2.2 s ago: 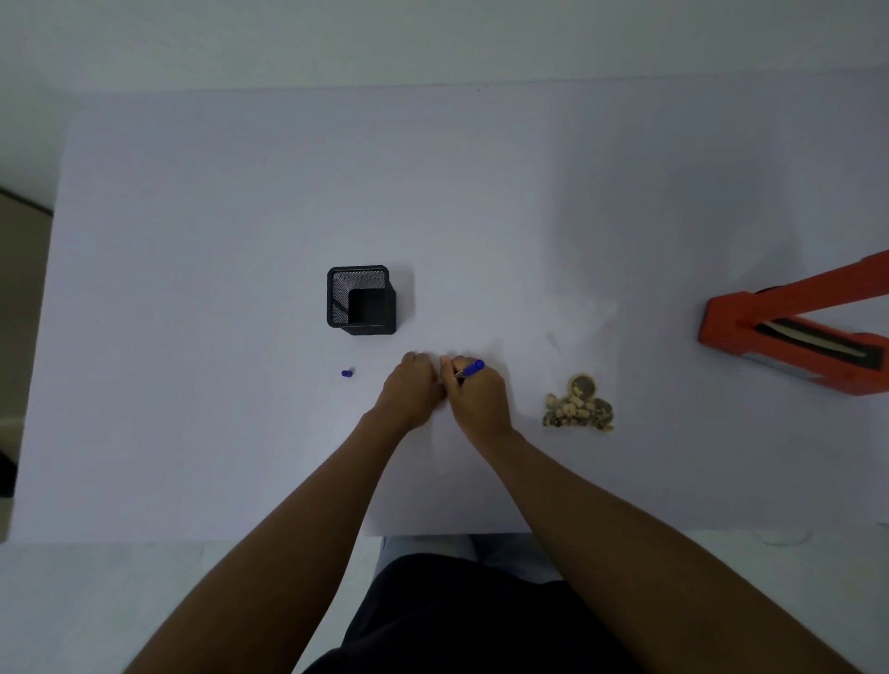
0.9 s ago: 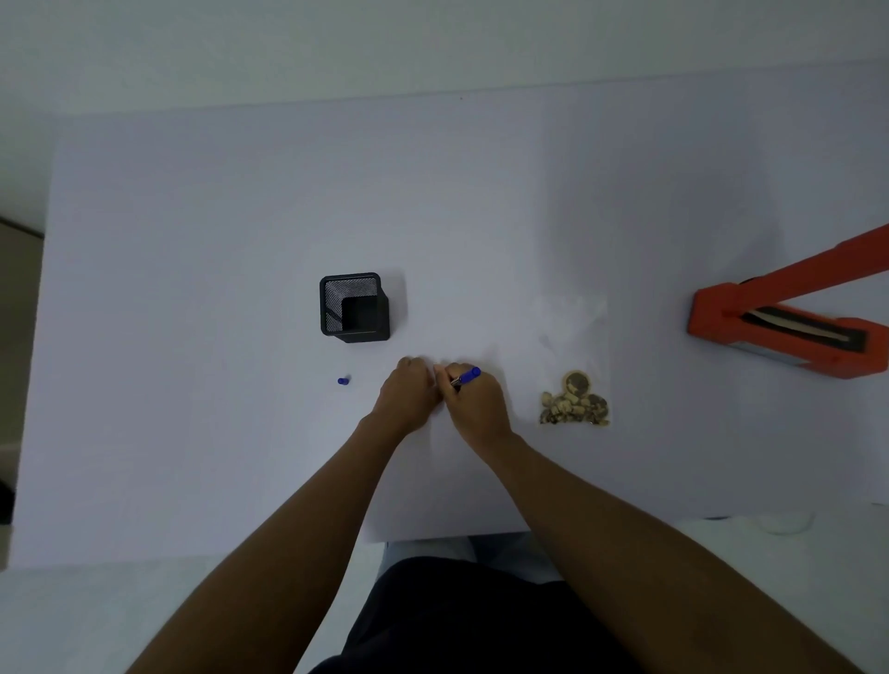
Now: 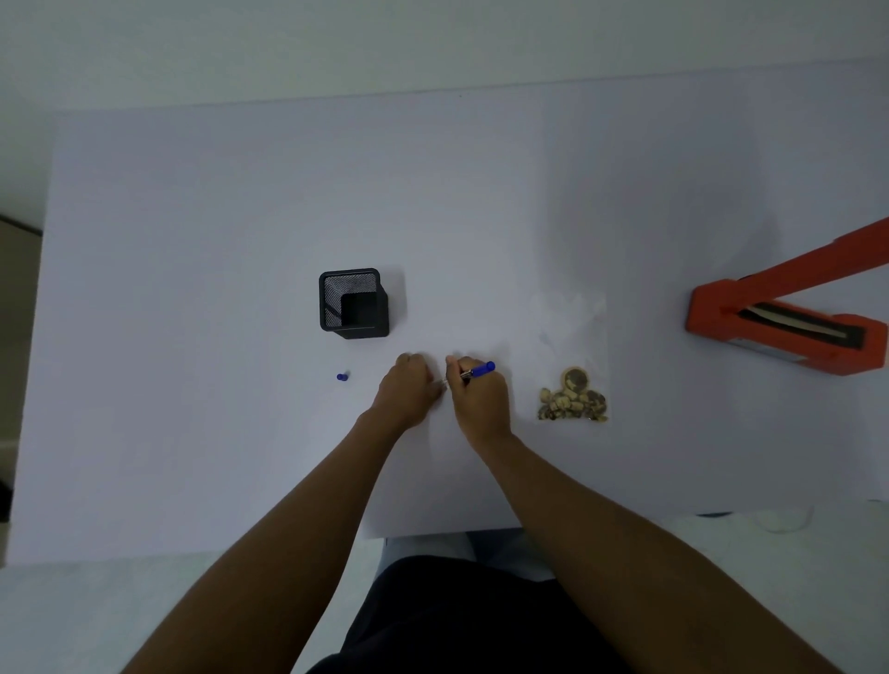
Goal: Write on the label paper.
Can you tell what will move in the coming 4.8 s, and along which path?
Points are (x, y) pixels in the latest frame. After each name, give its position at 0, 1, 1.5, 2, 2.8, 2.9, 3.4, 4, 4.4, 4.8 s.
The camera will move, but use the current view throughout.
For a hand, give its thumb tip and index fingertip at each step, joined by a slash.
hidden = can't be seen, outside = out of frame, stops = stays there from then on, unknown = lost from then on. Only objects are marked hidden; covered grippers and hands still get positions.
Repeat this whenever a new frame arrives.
blue marker pen: (475, 372) (468, 374) (475, 375) (474, 379) (457, 346) (455, 337) (433, 311) (430, 237) (374, 238) (321, 298)
small blue marker cap: (342, 377) (342, 377) (342, 377) (342, 377) (350, 323) (349, 318) (332, 300) (319, 259) (288, 252) (292, 286)
left hand: (439, 380)/(426, 383) (440, 380)/(426, 384) (440, 379)/(427, 383) (359, 385)/(335, 364) (316, 323)/(347, 323) (312, 317)/(344, 319) (295, 298)/(334, 314) (281, 246)/(321, 287) (256, 241)/(277, 284) (269, 270)/(272, 277)
right hand: (454, 360)/(457, 389) (450, 363)/(453, 391) (447, 356)/(447, 381) (450, 356)/(450, 369) (423, 291)/(384, 325) (425, 276)/(381, 312) (390, 241)/(354, 286) (382, 192)/(356, 249) (332, 194)/(329, 241) (372, 286)/(382, 293)

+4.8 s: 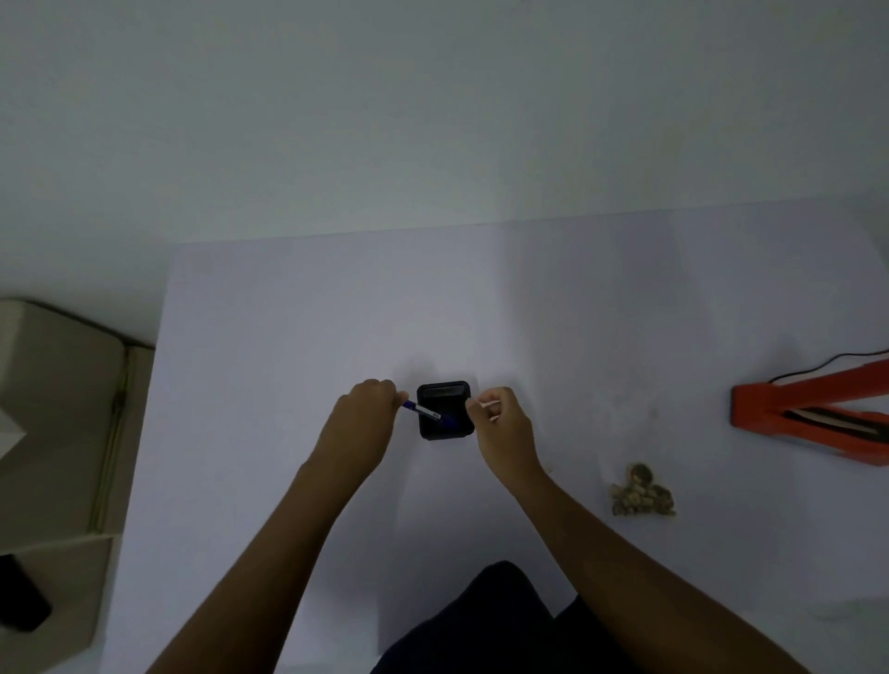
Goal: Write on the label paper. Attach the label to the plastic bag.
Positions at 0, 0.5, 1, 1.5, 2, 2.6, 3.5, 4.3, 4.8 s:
blue marker pen: (433, 414) (441, 392) (431, 323) stops
small blue marker cap: (408, 404) (409, 347) (410, 300) (404, 303) stops
black mesh pen holder: (444, 410) (443, 397) (432, 330) stops
small white label sticker: (541, 476) (541, 476) (541, 476) (541, 476) (541, 476) (547, 471) (544, 466) (592, 441) (640, 465)
left hand: (391, 392)/(389, 396) (411, 375)/(410, 391) (411, 333)/(411, 313) (491, 391)/(483, 368) (559, 483)/(545, 479) (560, 470)/(541, 469) (539, 466)/(538, 478) (573, 421)/(576, 436) (642, 463)/(635, 470)
right hand: (471, 401)/(478, 405) (463, 401)/(465, 402) (455, 335)/(451, 333) (532, 388)/(524, 380) (592, 493)/(576, 473) (588, 483)/(572, 466) (572, 483)/(554, 457) (603, 450)/(601, 446) (652, 466)/(651, 477)

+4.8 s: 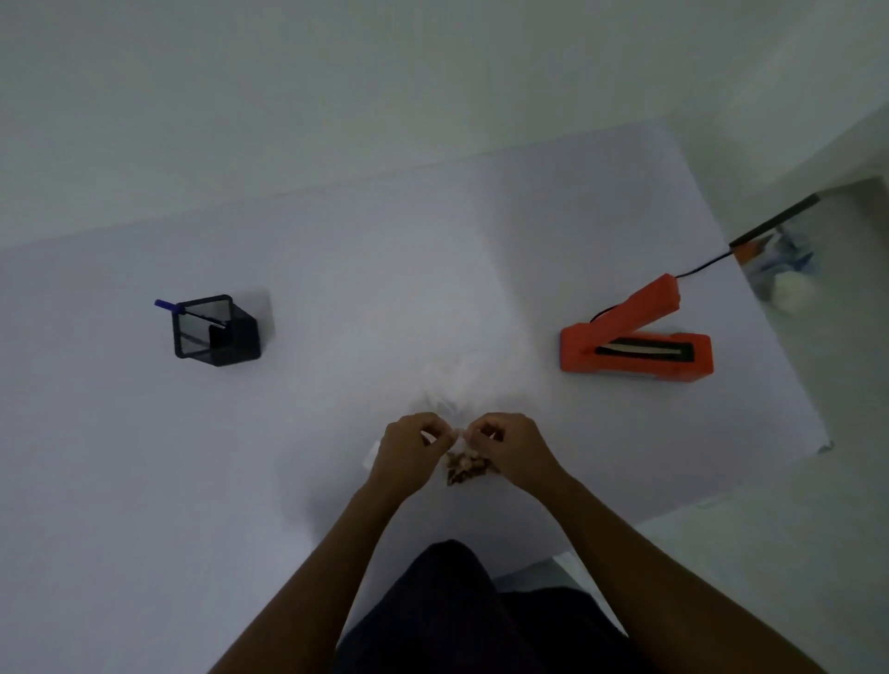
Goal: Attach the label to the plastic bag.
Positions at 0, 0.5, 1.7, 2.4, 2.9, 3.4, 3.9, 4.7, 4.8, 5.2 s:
small white label sticker: (458, 432) (463, 417) (461, 418) (457, 419) (462, 415) (454, 417) (439, 391) (415, 306) stops
clear plastic bag of small brown pieces: (463, 438) (463, 438) (463, 438) (463, 438) (463, 438) (463, 438) (448, 404) (427, 318) stops
left hand: (456, 430)/(452, 438) (458, 417)/(456, 424) (455, 418)/(442, 428) (442, 419)/(437, 424) (471, 414)/(436, 420) (434, 414)/(430, 420) (435, 415)/(411, 412) (435, 320)/(412, 322) (476, 318)/(456, 324) (622, 316)/(600, 329)
right hand: (468, 431)/(469, 442) (470, 417)/(472, 426) (465, 416)/(488, 422) (463, 415)/(485, 406) (472, 409)/(484, 406) (488, 406)/(488, 408) (481, 416)/(482, 413) (481, 345)/(480, 330) (511, 356)/(509, 345) (684, 393)/(695, 377)

